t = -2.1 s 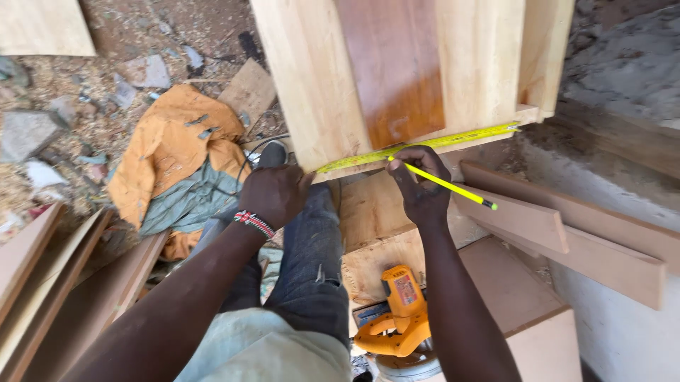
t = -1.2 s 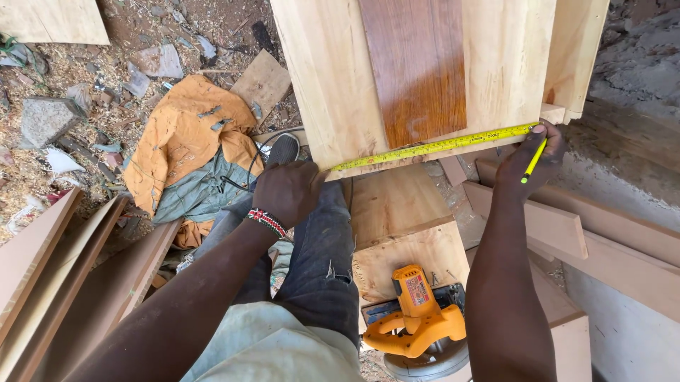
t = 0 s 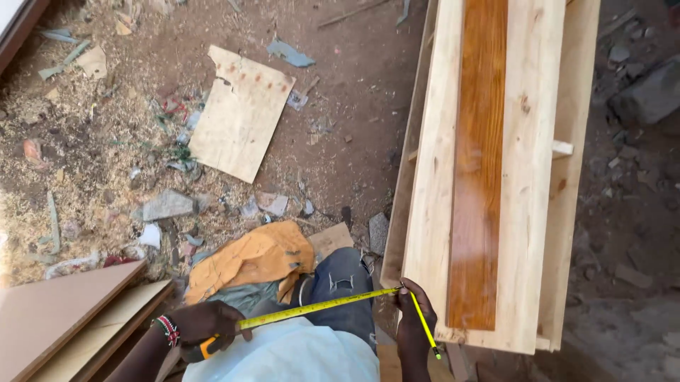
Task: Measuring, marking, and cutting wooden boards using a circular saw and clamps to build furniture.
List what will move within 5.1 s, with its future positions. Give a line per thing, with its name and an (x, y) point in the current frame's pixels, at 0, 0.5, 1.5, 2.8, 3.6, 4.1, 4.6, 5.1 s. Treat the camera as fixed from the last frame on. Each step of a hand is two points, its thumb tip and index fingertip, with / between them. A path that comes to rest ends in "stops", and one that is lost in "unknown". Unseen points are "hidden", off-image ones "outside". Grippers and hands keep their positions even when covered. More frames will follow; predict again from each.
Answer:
tape measure with yellow blade and orange-black case: (297, 311) (316, 114) outside outside outside outside outside outside
neon yellow pencil: (423, 322) (454, 127) outside outside outside outside outside outside
long varnished brown plank: (478, 159) (478, 159) outside outside outside stops
left hand: (236, 332)/(248, 342) (287, 138)/(293, 148) outside outside outside outside outside outside
right hand: (403, 289)/(404, 280) (443, 108)/(435, 110) outside outside outside outside outside outside

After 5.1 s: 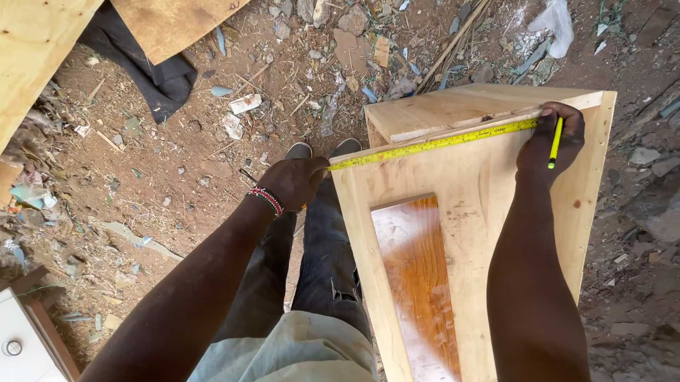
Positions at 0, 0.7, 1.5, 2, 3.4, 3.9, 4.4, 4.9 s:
neon yellow pencil: (556, 140) (530, 153) (540, 152) (482, 181) (433, 179) (433, 179) (434, 178) (437, 175)
left hand: (321, 171)/(323, 175) (333, 173)/(326, 172) stops
right hand: (552, 109)/(546, 110) (553, 120)/(538, 130) (550, 123)/(539, 128) (433, 148)/(422, 141) (398, 163)/(396, 159) stops

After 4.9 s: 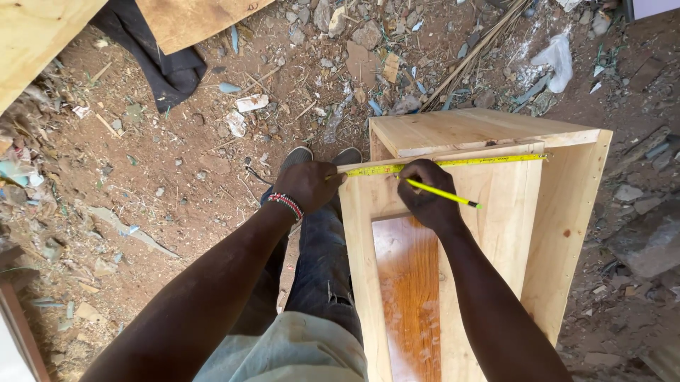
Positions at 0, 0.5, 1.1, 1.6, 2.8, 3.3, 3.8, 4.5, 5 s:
tape measure with yellow blade and orange-black case: (442, 163) (443, 217) outside outside outside outside outside outside outside
neon yellow pencil: (440, 192) (395, 365) outside outside outside outside outside outside outside
long varnished brown plank: (410, 301) (410, 301) (410, 301) (410, 301) outside outside outside outside outside
left hand: (341, 176)/(337, 178) (348, 233)/(328, 246) outside outside outside outside outside outside outside
right hand: (405, 180)/(404, 173) (360, 336)/(361, 341) outside outside outside outside outside outside outside

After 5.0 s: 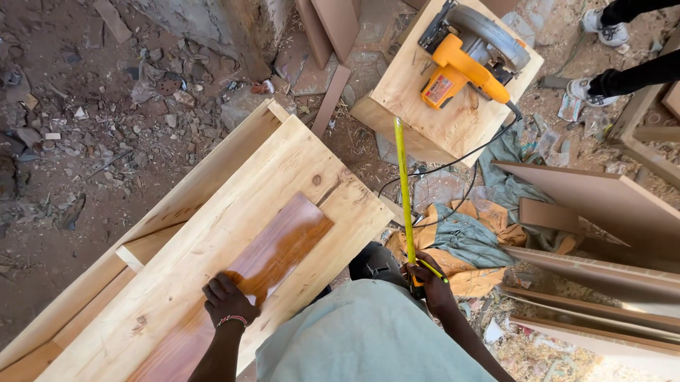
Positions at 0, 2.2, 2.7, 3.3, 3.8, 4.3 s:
tape measure with yellow blade and orange-black case: (407, 207) (455, 121) stops
neon yellow pencil: (431, 270) (334, 180) (338, 190) (363, 181) (369, 190) (374, 193)
long varnished brown plank: (225, 297) (280, 201) (279, 214) (222, 273) (212, 287) (211, 289)
right hand: (410, 266)/(408, 255) (340, 173)/(345, 173) (347, 181)/(349, 179) (355, 182)/(353, 183) (359, 184)/(357, 188) (362, 186)/(360, 192)

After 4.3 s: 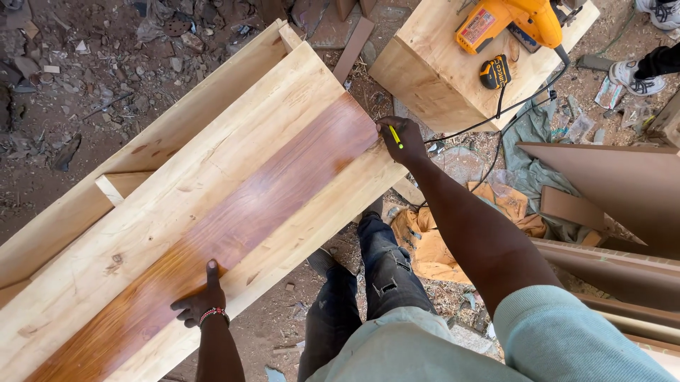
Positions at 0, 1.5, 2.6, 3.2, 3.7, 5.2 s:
neon yellow pencil: (394, 136) outside outside outside outside outside
long varnished brown plank: (202, 242) hidden hidden hidden hidden (177, 280)
yellow C-clamp: hidden outside outside outside outside (245, 231)
left hand: (212, 262)/(171, 311) outside outside outside outside outside
right hand: (381, 126)/(378, 134) outside outside outside outside (261, 248)/(239, 234)

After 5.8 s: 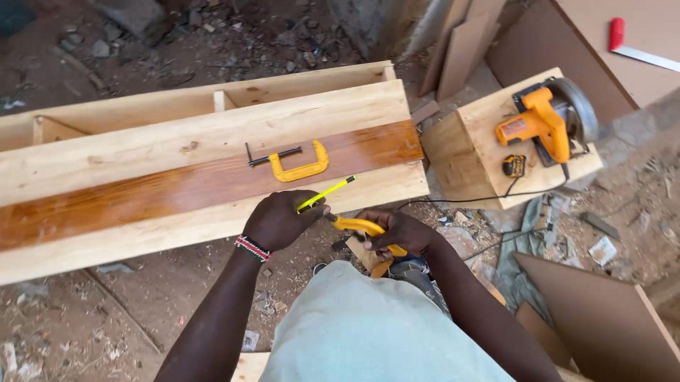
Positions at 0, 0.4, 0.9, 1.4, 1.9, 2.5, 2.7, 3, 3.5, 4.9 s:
neon yellow pencil: (325, 193) (396, 170) (378, 180) (386, 197) (381, 190) (381, 197) (370, 205) (370, 203) (383, 196) (343, 212)
yellow C-clamp: (359, 227) (403, 228) (406, 230) (418, 229) (413, 241) (414, 241) (411, 238) (410, 238) (432, 205) (423, 137)
left hand: (325, 210)/(321, 203) (386, 191)/(387, 160) (372, 199)/(367, 177) (380, 220)/(378, 195) (377, 214)/(372, 185) (376, 221)/(372, 195) (365, 223)/(360, 199) (367, 226)/(363, 199) (381, 218)/(391, 196) (358, 202)/(361, 206)
right hand: (365, 241)/(358, 233) (412, 242)/(406, 236) (418, 246)/(411, 244) (425, 251)/(417, 244) (426, 257)/(416, 249) (425, 259)/(414, 252) (423, 256)/(411, 247) (419, 256)/(414, 253) (438, 214)/(436, 206) (435, 143)/(432, 139)

